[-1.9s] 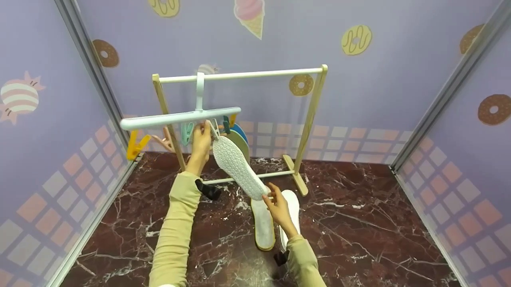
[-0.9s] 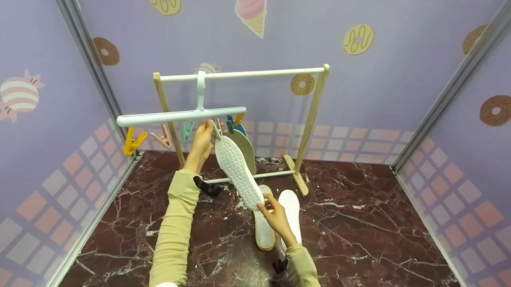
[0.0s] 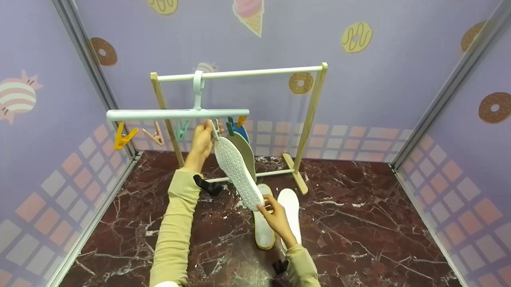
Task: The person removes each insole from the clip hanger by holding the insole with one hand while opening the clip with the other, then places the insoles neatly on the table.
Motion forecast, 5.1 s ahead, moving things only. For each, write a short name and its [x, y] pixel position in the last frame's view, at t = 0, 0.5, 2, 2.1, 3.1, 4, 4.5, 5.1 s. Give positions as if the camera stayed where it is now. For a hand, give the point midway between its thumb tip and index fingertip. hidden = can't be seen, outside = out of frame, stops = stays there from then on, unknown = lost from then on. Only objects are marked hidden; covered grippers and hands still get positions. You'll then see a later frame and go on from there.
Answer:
white textured insole: [238, 173] [240, 175] [252, 177] [254, 178] [278, 187] [290, 198] [293, 204] [292, 212]
right hand: [256, 199] [257, 200] [268, 204] [269, 205] [287, 214] [292, 218] [293, 221] [292, 229]

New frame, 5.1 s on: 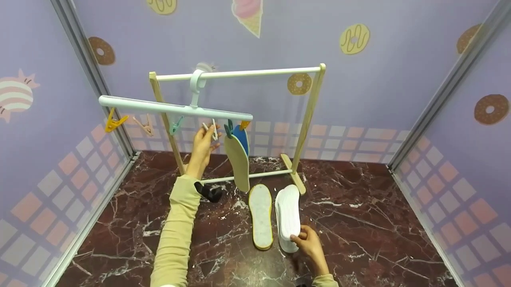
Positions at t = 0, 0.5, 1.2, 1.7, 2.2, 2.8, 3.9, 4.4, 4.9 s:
khaki insole: [238, 163] [238, 163] [238, 163] [238, 163] [238, 163] [233, 168] [237, 173] [238, 173] [241, 170]
left hand: [212, 122] [211, 121] [210, 121] [218, 126] [226, 130] [231, 134] [223, 132] stops
right hand: [290, 229] [291, 230] [292, 231] [291, 234] [291, 236] [293, 237] [291, 224] [287, 206] [275, 194]

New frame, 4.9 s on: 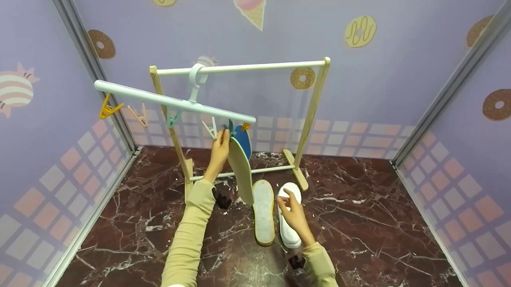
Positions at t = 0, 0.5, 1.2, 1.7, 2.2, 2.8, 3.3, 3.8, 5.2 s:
khaki insole: [242, 170] [244, 172] [249, 173] [248, 175] [247, 177] [247, 180] [248, 182] [249, 185] [250, 192]
left hand: [225, 127] [228, 127] [234, 124] [231, 121] [232, 119] unknown
right hand: [277, 190] [261, 186] [253, 189] [251, 192] [252, 193] [253, 196] [255, 197] [256, 199] [256, 205]

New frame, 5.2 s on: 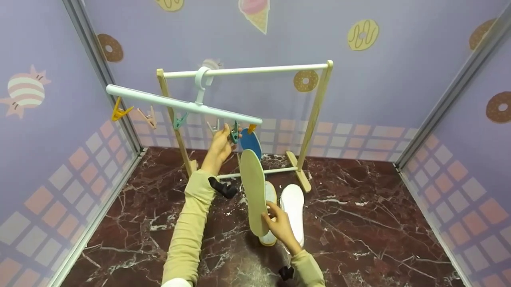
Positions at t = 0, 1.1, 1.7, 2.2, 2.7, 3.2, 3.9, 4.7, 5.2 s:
khaki insole: [254, 191] [249, 209] [245, 215] [242, 215] stops
left hand: [231, 122] [230, 123] [231, 122] [230, 123] [230, 123] [230, 123] [233, 123] [240, 125] [243, 127]
right hand: [260, 205] [254, 211] [251, 214] [248, 214] [245, 222] [243, 224] [245, 225] [246, 225] [252, 217]

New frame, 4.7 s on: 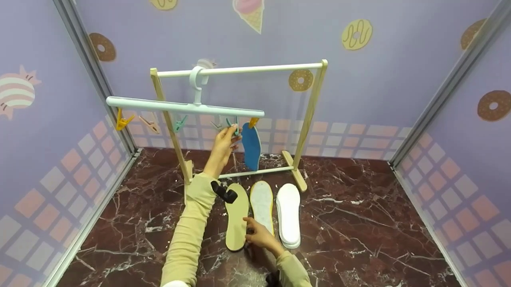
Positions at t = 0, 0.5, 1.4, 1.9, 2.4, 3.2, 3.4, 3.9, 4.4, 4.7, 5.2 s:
blue insole: [252, 147] [252, 147] [252, 147] [252, 147] [252, 147] [268, 154] [267, 158] [263, 168] [262, 173] stops
left hand: [235, 124] [239, 127] [241, 131] [243, 130] [244, 130] [244, 131] [245, 131] [249, 129] [244, 127] [246, 130] [248, 123]
right hand: [242, 225] [248, 217] [264, 203] [264, 193] [259, 181] [258, 175] [259, 176] [259, 181] [260, 183] stops

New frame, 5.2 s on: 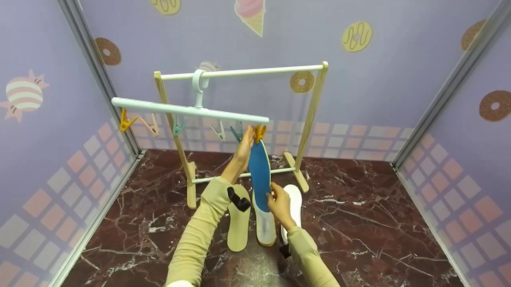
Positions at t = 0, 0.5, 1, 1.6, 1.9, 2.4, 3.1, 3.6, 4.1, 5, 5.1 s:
blue insole: [260, 175] [260, 175] [262, 176] [263, 178] [263, 178] [263, 179] [264, 180] [264, 181] [266, 182] stops
left hand: [250, 125] [256, 123] [261, 123] stops
right hand: [264, 186] [266, 187] [268, 187] [270, 189] [270, 190] [269, 191] [269, 193] [270, 193] [272, 193] stops

